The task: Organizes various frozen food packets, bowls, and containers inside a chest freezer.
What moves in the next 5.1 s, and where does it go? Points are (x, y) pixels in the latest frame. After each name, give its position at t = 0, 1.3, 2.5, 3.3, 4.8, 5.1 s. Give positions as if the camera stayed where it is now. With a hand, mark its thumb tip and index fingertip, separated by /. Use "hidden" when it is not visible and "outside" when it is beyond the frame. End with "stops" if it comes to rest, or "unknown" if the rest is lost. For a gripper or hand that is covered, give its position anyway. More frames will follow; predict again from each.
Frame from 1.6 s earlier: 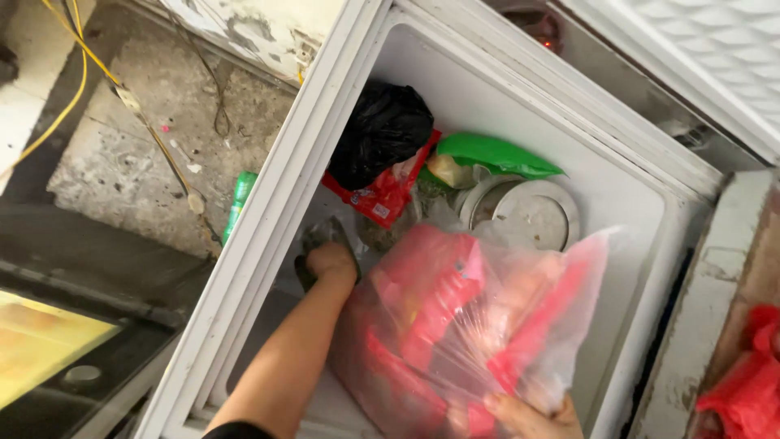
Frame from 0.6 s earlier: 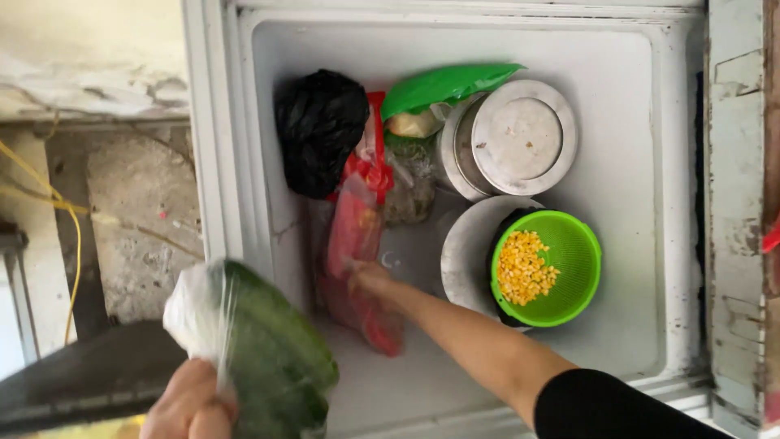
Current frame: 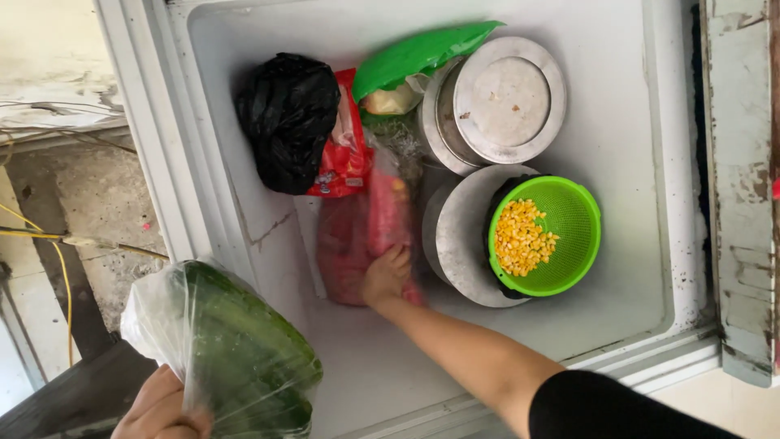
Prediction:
clear bag of cucumbers: (232, 348) (549, 92) stops
clear bag of red sausage packs: (366, 238) (388, 221) (365, 225) (371, 219) (362, 220) (363, 212)
small clear bag of frozen food: (400, 144) (400, 144) (400, 144) (400, 144) (400, 144) (410, 111)
left hand: (206, 434)/(184, 435) (353, 212)/(344, 208) (334, 196)/(301, 190) (347, 215)/(327, 203) (391, 193)/(380, 165) (395, 203)/(381, 166)
right hand: (373, 270)/(395, 249) (401, 238)/(396, 238) (380, 221)/(395, 226) (370, 232)/(398, 212) (400, 170)/(410, 153) (393, 139)/(403, 127)

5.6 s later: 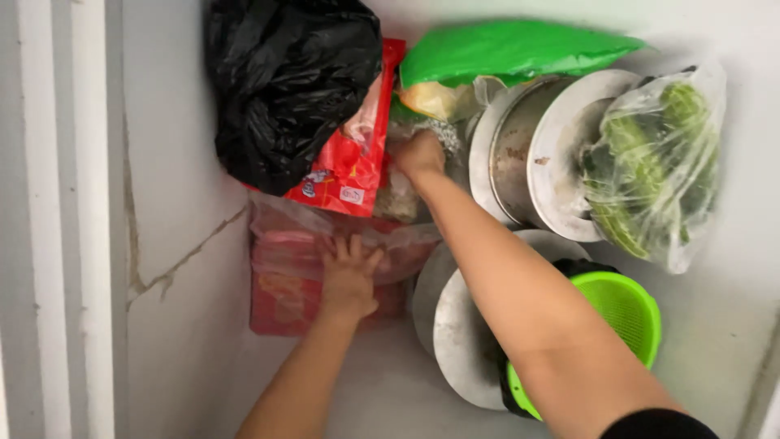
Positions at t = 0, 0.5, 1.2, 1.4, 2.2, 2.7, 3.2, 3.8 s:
clear bag of red sausage packs: (323, 271) (329, 310) (308, 343) (301, 342) (317, 344) (323, 308) (372, 402) (372, 402)
small clear bag of frozen food: (408, 177) (398, 208) (388, 227) (388, 222) (407, 226) (374, 212) stops
left hand: (369, 301)/(376, 252) (371, 331)/(378, 273) (371, 272)/(351, 250) (363, 267)/(346, 251) (365, 289)/(339, 266) (337, 273)/(321, 240) outside/(490, 393) unknown
right hand: (393, 148)/(403, 154) (417, 171)/(417, 167) (385, 245)/(388, 250) (385, 242)/(390, 250) (369, 264)/(364, 268) (345, 281)/(338, 285) outside outside

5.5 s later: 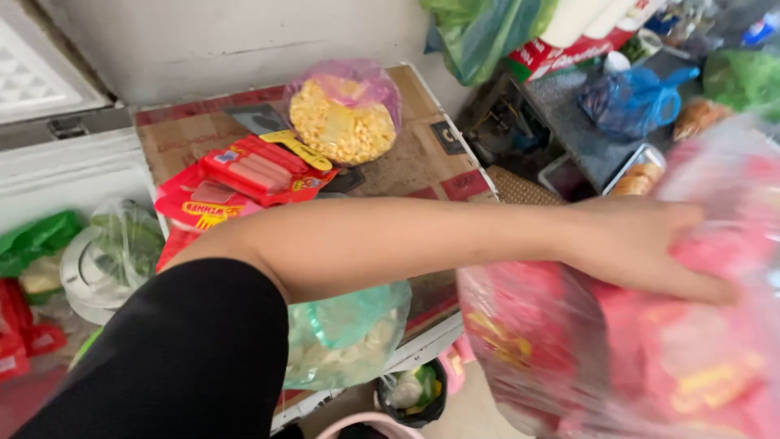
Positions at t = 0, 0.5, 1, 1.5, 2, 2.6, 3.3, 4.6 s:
clear bag of red and pink sausage packs: (646, 317) (154, 269) outside outside outside outside (7, 330) (3, 343)
left hand: (713, 297)/(679, 236) outside/(110, 96) outside outside outside outside outside outside/(5, 352)

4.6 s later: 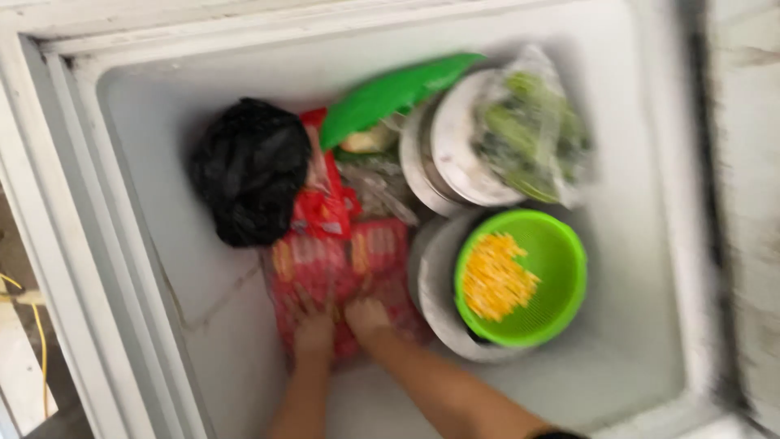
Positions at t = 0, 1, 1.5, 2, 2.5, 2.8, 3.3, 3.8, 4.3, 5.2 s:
clear bag of red and pink sausage packs: (341, 280) (397, 369) stops
pink and red Winner sausage packet: outside outside (644, 190) (653, 216) (702, 249) (736, 297) outside outside outside outside
red QMD sausage packet: outside outside outside outside outside outside outside outside (704, 232) (448, 297)
left hand: (325, 317)/(330, 282) (732, 300)/(667, 246) outside/(713, 193) (717, 258)/(643, 215) (743, 305)/(656, 249) (771, 364)/(672, 284) outside/(713, 298) outside outside/(728, 318) (393, 387)/(362, 353)
right hand: (359, 314)/(362, 300) outside outside outside outside outside outside outside outside (528, 335)/(505, 307)

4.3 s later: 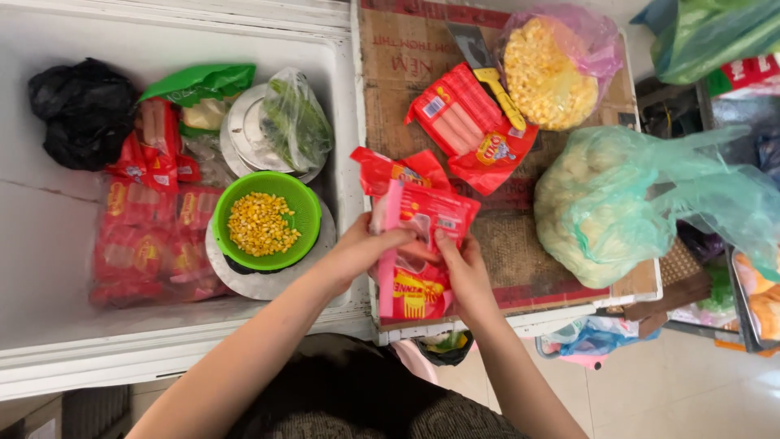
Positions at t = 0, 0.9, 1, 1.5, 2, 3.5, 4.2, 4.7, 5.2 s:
pink and red Winner sausage packet: (420, 254) (148, 276) (149, 259) (157, 241) (143, 205) (177, 223) (144, 228) (121, 232) (120, 229)
red QMD sausage packet: (400, 173) (154, 187) (147, 186) (140, 251) (129, 233) (129, 233) (129, 233) hidden hidden
left hand: (407, 233)/(386, 220) (101, 227)/(80, 201) (39, 195)/outside (40, 182)/outside (43, 184)/outside (49, 169)/outside (54, 156)/outside (53, 155)/outside (47, 160)/outside
right hand: (445, 236)/(453, 226) (259, 225)/(253, 209) (245, 208)/(240, 184) (215, 246)/(206, 229) (209, 189)/(214, 169) (206, 250)/(217, 197) (204, 231)/(208, 185) (174, 247)/(154, 218) (204, 142)/(221, 129)

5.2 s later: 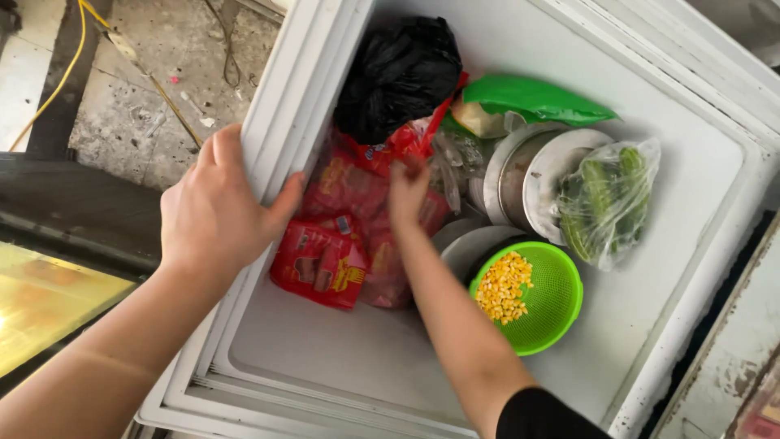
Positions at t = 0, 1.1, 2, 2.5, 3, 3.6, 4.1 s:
large red QMD sausage packet: (408, 137) (408, 137) (408, 137) (392, 102) (387, 98) (308, 275) (310, 266)
small red sausage packet: hidden (378, 130) (338, 190) stops
left hand: (296, 179)/(234, 133) (289, 182)/(229, 140) (295, 171)/(234, 129) (289, 175)/(230, 132) (290, 174)/(231, 129) (293, 169)/(237, 124) (294, 163)/(234, 115)
right hand: (392, 161)/(410, 150) (406, 147)/(437, 121) (356, 189)/(382, 187) (391, 134)/(430, 127) (407, 108)/(405, 110) (323, 298)/(340, 288) (392, 140)/(390, 149)

